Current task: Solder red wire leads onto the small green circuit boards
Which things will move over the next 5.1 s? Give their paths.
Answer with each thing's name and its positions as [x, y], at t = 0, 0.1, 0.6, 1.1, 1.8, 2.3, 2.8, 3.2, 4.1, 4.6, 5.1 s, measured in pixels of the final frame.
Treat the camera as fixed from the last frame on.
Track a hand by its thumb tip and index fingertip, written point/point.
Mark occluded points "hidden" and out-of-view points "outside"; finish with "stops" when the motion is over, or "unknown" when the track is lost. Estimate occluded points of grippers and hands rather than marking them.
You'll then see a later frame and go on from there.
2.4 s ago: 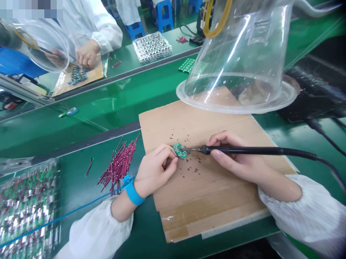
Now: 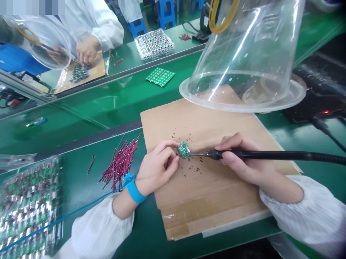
black soldering iron: [243, 155] [243, 155] [242, 155] [242, 155] [216, 150] [198, 156] [196, 153] [195, 151] stops
small metal cylinder component with green and red leads: hidden hidden hidden hidden hidden hidden hidden hidden hidden [22, 168] outside
left hand: [176, 159]/[174, 163] [176, 158]/[173, 162] [176, 157]/[173, 162] [176, 157]/[173, 163] [176, 156]/[175, 158] [32, 180]/[25, 176] [50, 180]/[48, 176] [45, 177]/[40, 173] unknown
right hand: [221, 156]/[219, 151] [219, 156]/[217, 151] [216, 156]/[215, 152] [216, 157]/[215, 153] [203, 150]/[194, 143] [188, 161]/[179, 151] unknown

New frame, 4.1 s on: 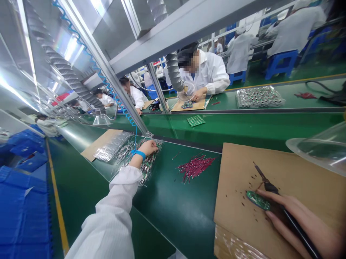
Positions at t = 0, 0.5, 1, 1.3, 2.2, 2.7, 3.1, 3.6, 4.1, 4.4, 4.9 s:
black soldering iron: [284, 210] [283, 209] [283, 208] [282, 208] [309, 231] [323, 243] [317, 240] [321, 241] outside outside outside
small green circuit board with red lead: [258, 201] [258, 200] [257, 200] [256, 198] [267, 201] [265, 199] [266, 199] [267, 200] [265, 201] [267, 199] [266, 202]
small metal cylinder component with green and red leads: hidden [152, 137] [139, 131] [182, 147] [252, 198] [250, 201] [250, 204] [252, 204] [244, 189] [250, 194] [243, 185]

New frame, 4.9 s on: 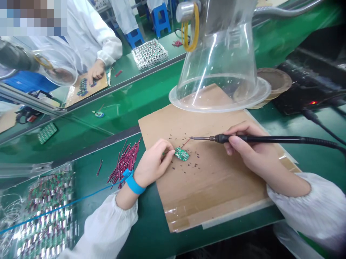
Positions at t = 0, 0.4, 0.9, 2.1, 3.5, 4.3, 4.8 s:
black soldering iron: [244, 139] [248, 141] [247, 145] [244, 148] [241, 152] [242, 150] [242, 158]
small metal cylinder component with green and red leads: [165, 154] [168, 156] [172, 158] stops
left hand: [173, 153]/[173, 154] [176, 155]/[177, 156] [181, 159]/[181, 160] stops
right hand: [228, 136]/[227, 136] [231, 138]/[232, 143] [228, 144]/[231, 149] [224, 150]/[224, 151] [220, 155]/[220, 153] [220, 153]/[221, 152] [219, 158]/[221, 157]

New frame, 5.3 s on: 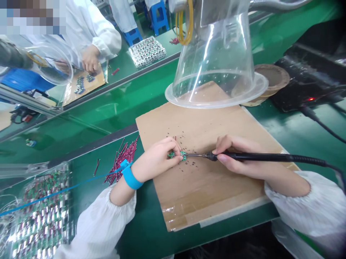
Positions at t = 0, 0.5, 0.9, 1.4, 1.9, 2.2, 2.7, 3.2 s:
black soldering iron: [241, 156] [249, 143] [290, 122] [318, 111] [293, 126] [307, 130] [272, 132] [220, 143]
small green circuit board with red lead: [183, 156] [182, 156] [180, 160] [168, 154] [171, 150] [172, 157] [170, 152] [169, 152]
small metal cylinder component with green and red leads: [171, 155] [171, 156] hidden hidden hidden hidden hidden [161, 166]
left hand: [181, 157]/[180, 159] [181, 157]/[179, 160] [175, 164]/[179, 164] [168, 166]/[168, 159] [178, 160]/[169, 152] [180, 166]/[169, 163] [171, 163]/[169, 164] [172, 165]/[166, 162]
right hand: [217, 157]/[219, 156] [231, 136]/[232, 141] [269, 111]/[265, 112] [300, 106]/[298, 91] [285, 112]/[283, 99] [281, 120]/[286, 110] [243, 132]/[251, 126] [202, 144]/[206, 144]

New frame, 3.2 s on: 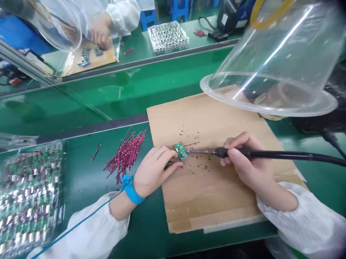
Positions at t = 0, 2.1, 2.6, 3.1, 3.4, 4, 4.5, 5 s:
black soldering iron: [249, 153] hidden hidden [239, 152] [253, 161] [249, 158] [249, 160] [245, 159]
thin silver solder wire: hidden hidden outside [24, 198] [80, 174] [81, 172] [82, 170] [97, 165]
left hand: [183, 165]/[177, 160] [15, 189]/[20, 190] outside [40, 196]/[54, 187] [156, 150]/[154, 153] [118, 158]/[117, 148] [157, 153]/[157, 152] [165, 153]/[166, 155]

